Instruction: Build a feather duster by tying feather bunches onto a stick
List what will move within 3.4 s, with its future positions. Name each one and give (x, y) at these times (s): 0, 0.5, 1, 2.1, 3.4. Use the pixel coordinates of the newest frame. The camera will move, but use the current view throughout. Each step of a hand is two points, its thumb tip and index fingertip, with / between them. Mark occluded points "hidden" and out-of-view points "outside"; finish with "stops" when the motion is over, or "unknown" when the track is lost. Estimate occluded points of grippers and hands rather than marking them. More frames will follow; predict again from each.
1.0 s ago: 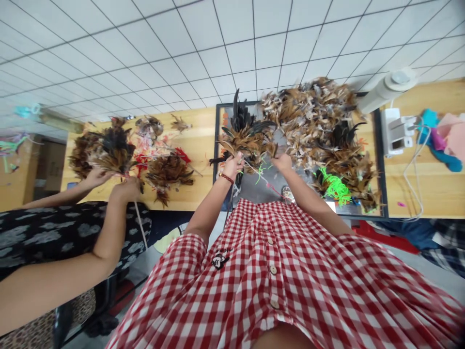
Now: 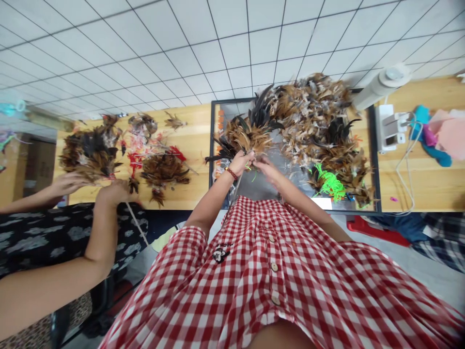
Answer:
brown and black feather duster: (254, 136) (265, 157) (288, 154) (224, 142) (245, 134)
pink string: (266, 177) (265, 169) (280, 184) (251, 173) (251, 173)
left hand: (258, 153)/(251, 156) (256, 177)/(254, 170) (269, 177)/(265, 172) (228, 153)/(228, 161) (255, 151)/(246, 154)
right hand: (253, 161)/(256, 160) (270, 166)/(271, 169) (281, 185)/(283, 188) (254, 170)/(254, 170) (251, 152)/(255, 154)

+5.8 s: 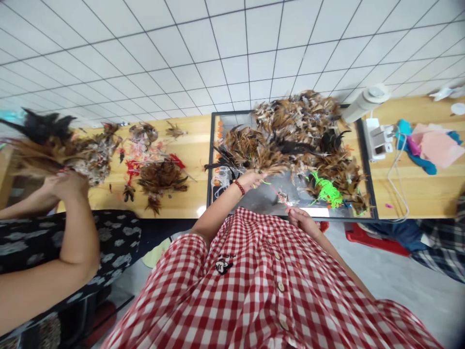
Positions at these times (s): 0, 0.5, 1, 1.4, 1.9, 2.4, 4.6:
brown and black feather duster: (269, 158) (218, 134) (232, 137) (227, 150) (227, 155) (241, 150) (265, 195)
pink string: (280, 197) (268, 192) (259, 188) (247, 178) (247, 180) hidden hidden
left hand: (270, 177)/(263, 177) (219, 153)/(219, 155) (234, 158)/(230, 162) (230, 168)/(227, 175) (229, 164)/(227, 174) (232, 157)/(237, 171) (240, 205)/(237, 195)

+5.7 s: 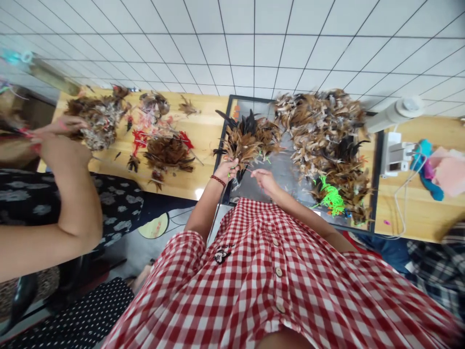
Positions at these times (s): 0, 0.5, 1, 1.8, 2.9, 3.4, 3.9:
brown and black feather duster: (240, 144) (235, 139) (245, 131) (257, 133) (282, 175) (276, 173) (270, 131)
pink string: (247, 172) (254, 167) (254, 167) hidden hidden (301, 204) hidden
left hand: (241, 160)/(235, 165) (239, 154)/(233, 159) (247, 145)/(240, 151) (260, 155)/(252, 153) (260, 181)/(257, 176) (247, 178)/(246, 173) (256, 158)/(255, 159)
right hand: (251, 172)/(252, 176) (257, 162)/(258, 164) (262, 159)/(266, 160) unknown

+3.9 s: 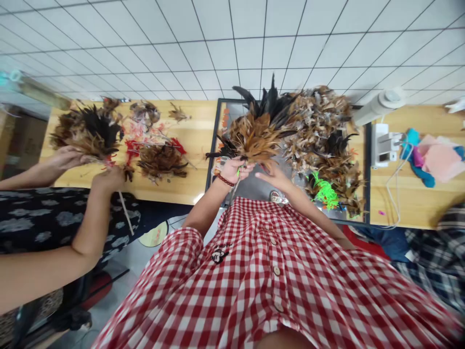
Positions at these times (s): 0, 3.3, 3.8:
brown and black feather duster: (258, 132) (280, 163) (238, 136)
left hand: (247, 159)/(246, 160) (254, 173)/(248, 173) (233, 152)/(233, 156)
right hand: (259, 176)/(258, 167) (267, 171)/(269, 178) (271, 183)/(271, 187)

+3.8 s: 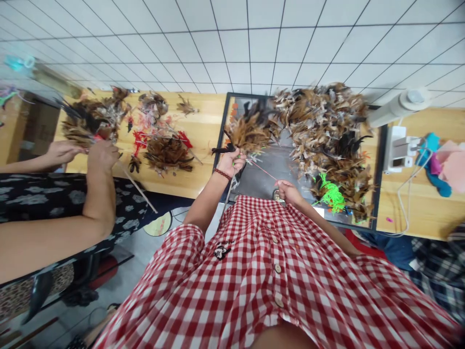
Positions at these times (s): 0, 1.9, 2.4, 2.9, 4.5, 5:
brown and black feather duster: (245, 133) (254, 135) (259, 132) (259, 133) (277, 169) (274, 122)
left hand: (239, 149)/(239, 153) (254, 149)/(247, 155) (260, 154)/(250, 150) (259, 159)/(252, 153) (253, 177)/(251, 172) (264, 143)/(258, 147)
right hand: (276, 182)/(276, 186) (249, 156)/(252, 160) (255, 164)/(258, 167) (254, 153)/(263, 158) (292, 185)/(292, 186) (267, 159)/(267, 155)

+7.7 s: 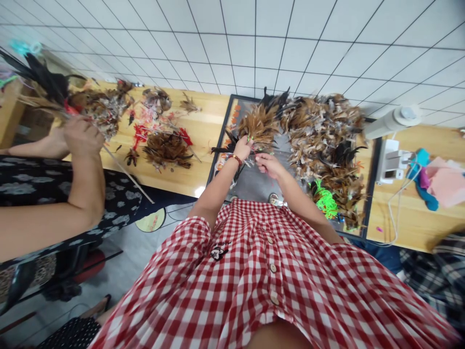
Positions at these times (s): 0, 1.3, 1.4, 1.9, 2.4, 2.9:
brown and black feather duster: (260, 122) (269, 125) (270, 126) (250, 127) (240, 128) (233, 121)
pink string: (253, 159) (298, 210) (292, 203) (255, 162) (249, 164) (252, 168)
right hand: (255, 156)/(257, 158) (301, 207)/(302, 205) (296, 204)/(294, 196) (260, 155)/(261, 162) (253, 163)/(254, 169) (275, 155)/(275, 157)

